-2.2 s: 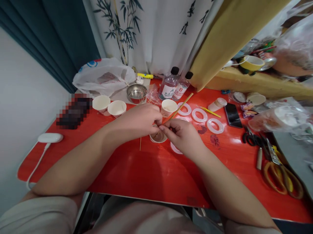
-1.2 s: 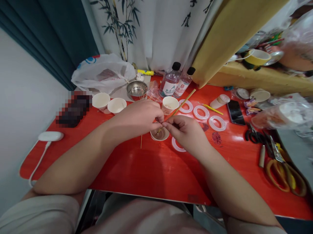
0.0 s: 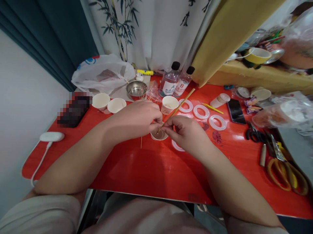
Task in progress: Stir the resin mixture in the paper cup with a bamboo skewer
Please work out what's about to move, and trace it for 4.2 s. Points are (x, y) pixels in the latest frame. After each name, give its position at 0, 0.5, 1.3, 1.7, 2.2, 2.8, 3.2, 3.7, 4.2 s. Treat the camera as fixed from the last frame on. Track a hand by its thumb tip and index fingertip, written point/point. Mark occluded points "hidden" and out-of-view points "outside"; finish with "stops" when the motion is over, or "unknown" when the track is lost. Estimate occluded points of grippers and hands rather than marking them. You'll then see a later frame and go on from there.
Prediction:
bamboo skewer: (176, 110) (177, 109) (177, 110) (177, 110) (176, 112) (179, 117) (188, 126) (197, 138) (198, 137)
left hand: (159, 124)/(157, 129) (158, 124)/(154, 130) (156, 122)/(155, 129) (158, 123)/(156, 128) (159, 119)/(157, 125) (162, 145)/(157, 116) (160, 141)/(162, 127) (157, 141)/(162, 126) (157, 139)/(161, 125)
right hand: (163, 128)/(164, 130) (163, 129)/(164, 132) (164, 131)/(162, 134) (162, 133)/(161, 135) (168, 128)/(174, 133) (178, 108)/(177, 115) (183, 122)/(182, 133) (196, 132)/(187, 139) (193, 136)/(184, 142)

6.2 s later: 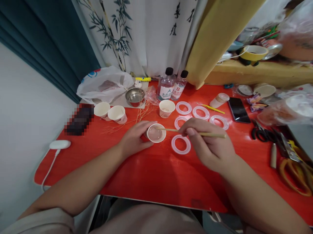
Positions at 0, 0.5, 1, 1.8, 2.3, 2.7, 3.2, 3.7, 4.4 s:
right hand: (187, 130)/(180, 139) (183, 136)/(179, 144) (186, 126)/(180, 135) (183, 132)/(178, 140) (182, 130)/(178, 139) (185, 130)/(181, 139) (184, 131)/(179, 139) (185, 131)/(181, 140) (184, 134)/(178, 142)

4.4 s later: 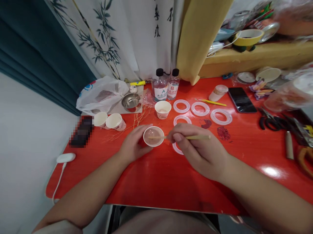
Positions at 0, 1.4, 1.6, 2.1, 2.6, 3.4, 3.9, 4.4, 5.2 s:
bamboo skewer: (180, 138) (189, 130) (180, 125) (192, 116) (187, 132) (189, 132) (185, 124) (189, 130) (184, 147)
left hand: (152, 144)/(153, 127) (151, 143)/(150, 127) (150, 142)/(148, 127) (151, 140)/(148, 125) (151, 141)/(148, 125) (152, 142)/(150, 126) (150, 142)/(151, 126) (152, 143)/(151, 129) (157, 146)/(152, 136)
right hand: (175, 135)/(171, 144) (182, 124)/(181, 137) (181, 113)/(178, 125) (199, 102)/(194, 114) (180, 127)/(177, 137) (188, 127)/(180, 137) (192, 114)/(182, 124) (191, 125)/(181, 133) (182, 145)/(174, 150)

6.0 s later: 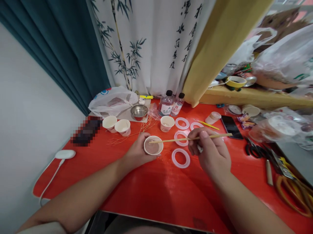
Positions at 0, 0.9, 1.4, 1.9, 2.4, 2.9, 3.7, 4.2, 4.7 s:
paper cup of resin mixture: (154, 146) (155, 149) (154, 145) (156, 144) (158, 142) (159, 141) (159, 139) (159, 140) (161, 146)
bamboo skewer: (190, 138) (199, 138) (191, 138) (182, 138) (226, 120) (254, 105) (272, 95) (274, 95) (197, 141)
left hand: (159, 155)/(152, 139) (161, 158)/(155, 140) (159, 155)/(153, 138) (161, 155)/(154, 137) (166, 153)/(158, 134) (166, 152)/(160, 134) (166, 151)/(159, 133) (166, 151)/(159, 132) (167, 158)/(161, 137)
right hand: (199, 130)/(190, 138) (212, 127)/(203, 138) (194, 130)/(186, 139) (194, 127)/(191, 135) (251, 103)/(244, 115) (276, 89)/(278, 98) outside outside (192, 137)/(189, 149)

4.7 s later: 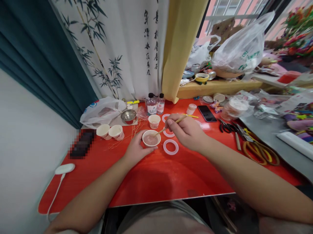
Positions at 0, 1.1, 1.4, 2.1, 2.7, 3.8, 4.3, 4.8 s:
bamboo skewer: (170, 125) (179, 103) (177, 105) (169, 129) (170, 133) (168, 130) stops
left hand: (157, 147)/(150, 133) (155, 143)/(148, 131) (154, 143)/(148, 130) (153, 148)/(150, 134) stops
right hand: (166, 123)/(167, 132) (201, 87)/(201, 95) (200, 87)/(197, 98) (168, 125)/(166, 133) (169, 127)/(167, 136) (166, 125)/(164, 133) stops

